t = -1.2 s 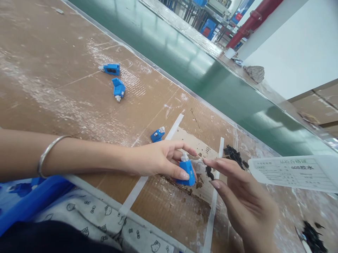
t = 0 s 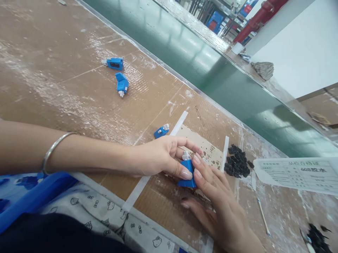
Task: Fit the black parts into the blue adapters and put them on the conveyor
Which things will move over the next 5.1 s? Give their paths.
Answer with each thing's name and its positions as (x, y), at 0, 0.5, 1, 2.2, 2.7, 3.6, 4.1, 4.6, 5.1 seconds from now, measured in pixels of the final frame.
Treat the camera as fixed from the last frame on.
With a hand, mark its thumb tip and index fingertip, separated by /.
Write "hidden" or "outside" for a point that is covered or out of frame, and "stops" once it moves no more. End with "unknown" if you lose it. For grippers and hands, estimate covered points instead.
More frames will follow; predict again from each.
blue adapter: (186, 173) (197, 155) (195, 156) (134, 88) stops
blue adapter: (161, 131) hidden hidden (166, 129) (170, 128) (175, 128) (182, 134) (187, 164) (190, 176)
small black plastic part: (202, 166) (201, 154) (200, 155) hidden hidden hidden hidden hidden hidden
small black plastic part: hidden hidden hidden hidden (218, 156) (225, 159) (207, 166) (209, 166) (205, 178)
left hand: (194, 179)/(201, 155) (200, 167)/(208, 143) (197, 161)/(206, 149) (170, 129)/(173, 132) (175, 134)/(168, 125) (173, 130)/(172, 128) (182, 140)/(192, 129) (194, 175)/(202, 148) (197, 191)/(208, 157)
right hand: (186, 194)/(195, 170) (249, 157)/(250, 146) (231, 150)/(231, 149) (224, 160)/(214, 153) (221, 160)/(218, 153) (224, 161)/(219, 156) (210, 172)/(203, 156) (210, 171)/(208, 157) (208, 185)/(223, 163)

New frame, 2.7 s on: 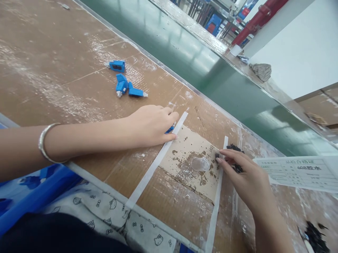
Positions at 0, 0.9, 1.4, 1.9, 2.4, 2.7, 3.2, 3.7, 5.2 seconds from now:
blue adapter: (171, 129) (176, 129) (183, 134) (188, 163) (192, 173) (190, 175) (190, 162) hidden (153, 107)
small black plastic part: (217, 156) (224, 158) (207, 165) (209, 164) (205, 176) (200, 176) hidden hidden hidden
left hand: (175, 135)/(169, 125) (174, 130)/(173, 128) (182, 140)/(192, 129) (194, 173)/(201, 148) (198, 188)/(207, 157) (199, 188)/(207, 158) (207, 161)/(204, 152) (145, 91)/(150, 91) (183, 133)/(190, 134)
right hand: (220, 159)/(217, 153) (223, 160)/(218, 155) (210, 171)/(203, 155) (210, 170)/(208, 156) (208, 182)/(222, 161) (205, 184)/(202, 177) (195, 192)/(199, 165) (223, 174)/(218, 163) unknown

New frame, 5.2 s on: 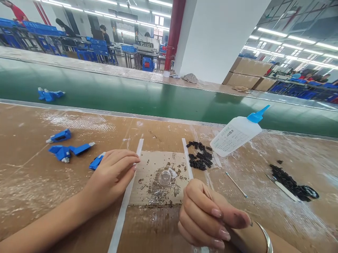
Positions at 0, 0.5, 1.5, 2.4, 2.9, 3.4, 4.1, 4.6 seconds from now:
blue adapter: (57, 95) (57, 95) (57, 95) (57, 95) (86, 96) (100, 95) (127, 127) (107, 123)
left hand: (134, 166)/(140, 163) (132, 161)/(136, 159) (123, 153)/(126, 148) (102, 124)/(97, 116) (97, 104)/(84, 99) (105, 101)/(100, 99) (133, 127)/(136, 124) (130, 122)/(131, 118)
right hand: (267, 236)/(213, 215) (237, 216)/(211, 206) (211, 148)/(208, 161) (187, 147)/(184, 148) (193, 153)/(187, 150) unknown

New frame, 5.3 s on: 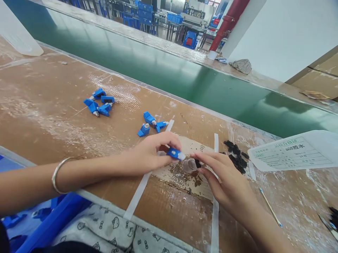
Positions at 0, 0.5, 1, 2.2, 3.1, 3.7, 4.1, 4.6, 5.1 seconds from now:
blue adapter: (176, 154) (168, 167) (170, 169) (169, 174) (133, 128) (119, 110) stops
blue adapter: (144, 130) (144, 130) (144, 130) (144, 130) (144, 130) (154, 135) (159, 140) stops
left hand: (177, 156)/(181, 152) (165, 160)/(181, 168) (169, 163)/(190, 146) (171, 170)/(187, 146) (122, 111)/(125, 111) (153, 140)/(150, 139) (159, 146)/(158, 143) (160, 146)/(158, 142) (162, 148)/(159, 144)
right hand: (203, 166)/(193, 155) (199, 167)/(189, 157) (200, 169)/(200, 150) (179, 190)/(174, 171) (221, 156)/(219, 157) (213, 155)/(209, 153) (213, 163)/(202, 155) (211, 163)/(206, 158) (206, 162)/(203, 160)

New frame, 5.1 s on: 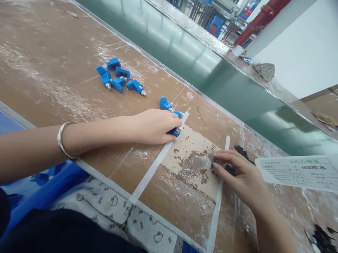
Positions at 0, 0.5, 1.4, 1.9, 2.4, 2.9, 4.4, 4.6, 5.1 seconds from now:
blue adapter: (174, 131) (186, 155) (188, 161) (194, 167) (192, 170) (192, 163) (86, 73) stops
blue adapter: (166, 104) (166, 104) (166, 104) (166, 104) (166, 104) (166, 104) (166, 110) (167, 107) (174, 108)
small black plastic part: (214, 162) (216, 163) (206, 164) (215, 170) (206, 172) (203, 164) hidden hidden hidden
left hand: (175, 139)/(171, 134) (190, 173)/(186, 167) (199, 170)/(191, 170) (203, 177)/(208, 172) (208, 180)/(210, 175) (206, 171)/(206, 166) (162, 110)/(175, 109) (165, 109)/(169, 109) (176, 114)/(180, 106)
right hand: (217, 162)/(214, 159) (219, 170)/(213, 159) (210, 168)/(203, 155) (216, 177)/(223, 165) (208, 179)/(210, 173) (201, 178)/(202, 159) (236, 150)/(231, 147) (236, 150)/(232, 148) (239, 150)/(235, 148)

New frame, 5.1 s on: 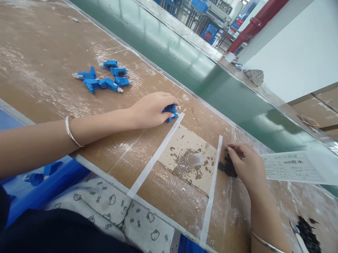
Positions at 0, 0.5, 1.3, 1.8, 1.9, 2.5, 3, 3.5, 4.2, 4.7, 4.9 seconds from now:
blue adapter: (171, 109) (174, 114) (182, 135) (183, 137) (184, 138) (186, 149) (190, 161) (189, 160) (184, 155) hidden hidden
small black plastic part: hidden hidden (221, 152) (202, 161) (202, 161) (205, 159) (202, 163) (198, 162) hidden hidden hidden
left hand: (173, 114)/(176, 107) (176, 120)/(181, 113) (185, 144)/(187, 139) (186, 146)/(187, 143) (186, 147)/(187, 143) (191, 156)/(197, 145) (194, 170)/(202, 152) (195, 166)/(201, 151) (191, 164)/(193, 150) (165, 108)/(171, 102) (156, 97)/(155, 94)
right hand: (231, 148)/(227, 147) (227, 149)/(226, 151) (224, 158)/(219, 147) (208, 163)/(199, 155) (209, 163)/(199, 156) (206, 164)/(207, 151) (206, 168)/(210, 162) (203, 171)/(202, 158) (189, 172)/(190, 154) (231, 146)/(231, 140) (232, 147)/(229, 145)

